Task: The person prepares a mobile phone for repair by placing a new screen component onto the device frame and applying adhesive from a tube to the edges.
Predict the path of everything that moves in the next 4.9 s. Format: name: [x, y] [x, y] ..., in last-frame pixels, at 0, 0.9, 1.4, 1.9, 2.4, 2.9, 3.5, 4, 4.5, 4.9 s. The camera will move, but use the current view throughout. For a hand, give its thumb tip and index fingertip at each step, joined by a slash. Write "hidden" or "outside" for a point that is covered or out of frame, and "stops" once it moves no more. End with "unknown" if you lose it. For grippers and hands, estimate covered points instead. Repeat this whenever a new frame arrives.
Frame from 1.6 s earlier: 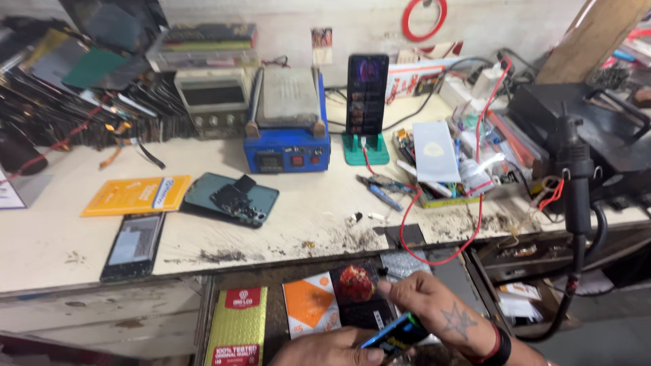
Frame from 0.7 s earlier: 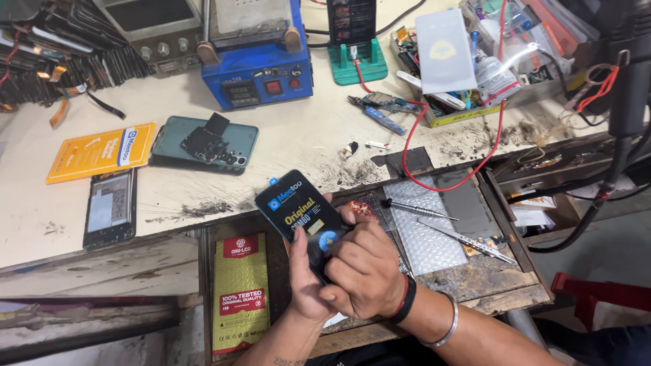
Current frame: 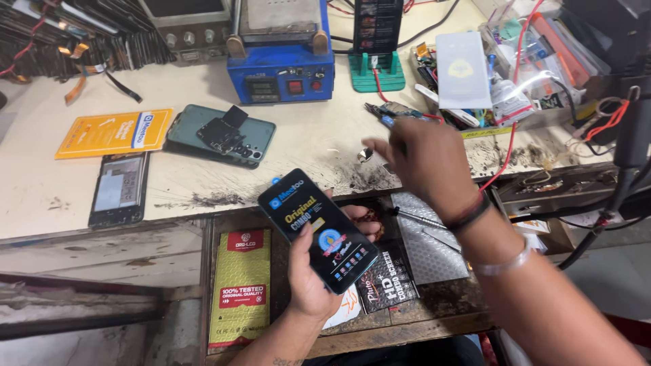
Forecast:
black smartphone: [317, 230] [377, 273] [368, 278] [364, 283] [358, 301] [357, 301] [369, 293] [375, 279] [374, 281] [365, 285]
printed 'Original Combo' protective film: [315, 226] [370, 269] [350, 271] [331, 275] [317, 290] [326, 292] [332, 288] [366, 272] [478, 293] outside
left hand: [303, 226]/[331, 192] [329, 266]/[293, 213] [334, 317]/[312, 239] [325, 316]/[305, 236] [328, 317]/[292, 227] [333, 317]/[291, 224] [328, 317]/[300, 227] [327, 315]/[304, 232] [329, 313]/[307, 235] [329, 312]/[307, 236]
right hand: [371, 146]/[401, 152] [399, 257]/[384, 251] [383, 306]/[363, 243] [361, 289]/[340, 249] [320, 276]/[296, 273] [321, 275]/[305, 276] [346, 282]/[323, 281] [395, 275]/[367, 271] [554, 307]/[532, 296] outside

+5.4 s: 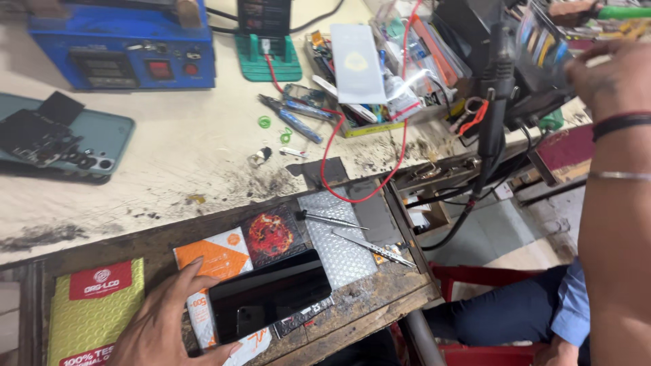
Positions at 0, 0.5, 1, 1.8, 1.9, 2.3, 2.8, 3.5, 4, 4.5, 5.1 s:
printed 'Original Combo' protective film: [542, 46] [560, 75] [560, 75] hidden hidden hidden hidden hidden hidden hidden hidden
white paper sleeve: [357, 63] [366, 62] [372, 24] outside outside outside outside outside outside outside outside
tempered glass screen protector: hidden hidden hidden hidden hidden [437, 322] outside outside outside outside [311, 295]
yellow-printed backing film: hidden hidden hidden hidden hidden [429, 327] outside outside outside outside outside
left hand: [228, 347]/[189, 258] [236, 340]/[203, 247] [238, 347]/[202, 253] outside outside outside outside outside outside outside outside
right hand: [579, 65]/[590, 59] [372, 73]/[410, 54] [380, 24]/[392, 34] [440, 346]/[438, 324] [439, 353]/[436, 326] [450, 325]/[440, 315] outside/[372, 344] outside/[377, 320] outside/[347, 349] outside/[412, 342] [360, 320]/[342, 247]

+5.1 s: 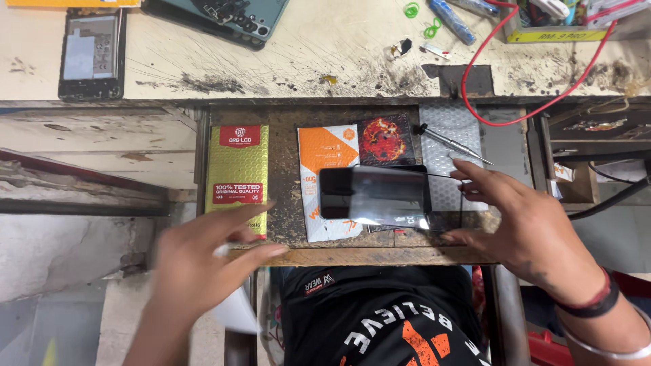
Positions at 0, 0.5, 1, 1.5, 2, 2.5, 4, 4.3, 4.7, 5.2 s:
white paper sleeve: [234, 308] [267, 256] [267, 258] [268, 259] [268, 259] [268, 256] stops
tempered glass screen protector: [407, 200] [377, 188] stops
left hand: [281, 248]/[263, 203] [333, 230]/[335, 164] [331, 227]/[328, 167] [330, 226]/[327, 168] [330, 226]/[325, 168] [332, 226]/[327, 167] stops
right hand: [451, 241]/[457, 161] [422, 219]/[418, 155] stops

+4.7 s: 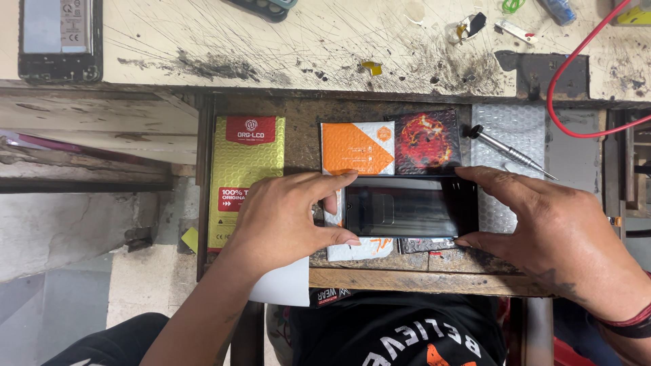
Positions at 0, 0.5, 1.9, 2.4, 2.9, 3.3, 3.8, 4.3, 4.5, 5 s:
right hand: [464, 242]/[464, 172] [465, 242]/[466, 173] [465, 243]/[468, 174] [465, 242]/[466, 173] [466, 241]/[469, 178] [465, 242]/[469, 182] [466, 242]/[470, 177] [470, 243]/[470, 177] [468, 234]/[469, 176] [468, 204]/[469, 175]

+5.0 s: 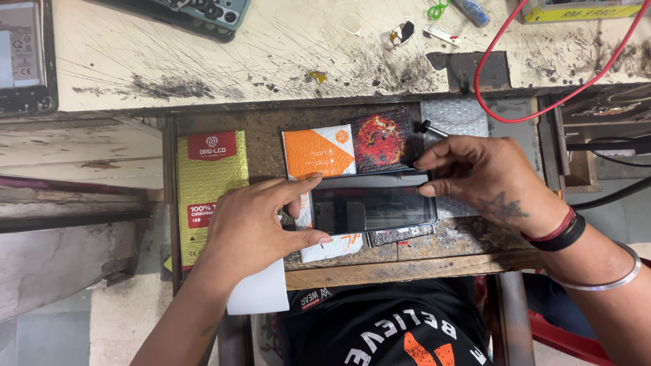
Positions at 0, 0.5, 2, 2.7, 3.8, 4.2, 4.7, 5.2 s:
right hand: [426, 192]/[424, 166] [423, 173]/[422, 161] [448, 234]/[440, 216] [448, 225]/[437, 205] [441, 204]/[433, 188] [443, 201]/[431, 181] [443, 199]/[430, 178] [439, 197]/[429, 175]

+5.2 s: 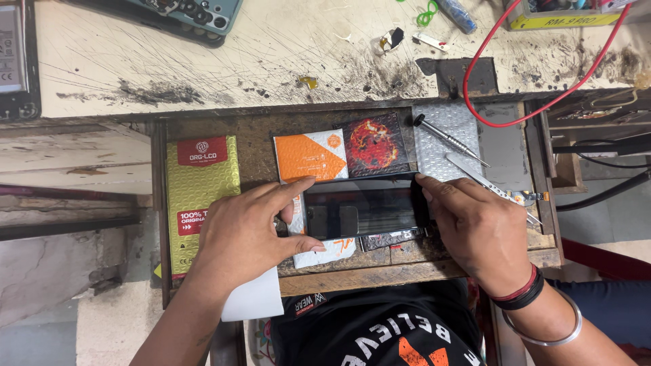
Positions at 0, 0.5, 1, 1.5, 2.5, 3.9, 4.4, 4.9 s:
white paper sleeve: [253, 297] [252, 300] [252, 297] [252, 298] [202, 292] hidden hidden hidden
left hand: [318, 257]/[314, 177] [318, 260]/[312, 175] [318, 261]/[309, 178] [318, 259]/[312, 177] [178, 216]/[181, 209] [289, 338]/[297, 330] [338, 318]/[333, 300] [336, 274]/[338, 248]
right hand: [430, 199]/[420, 178] [441, 205]/[436, 189] [442, 207]/[437, 192] [439, 209]/[435, 192] [442, 209]/[438, 193] stops

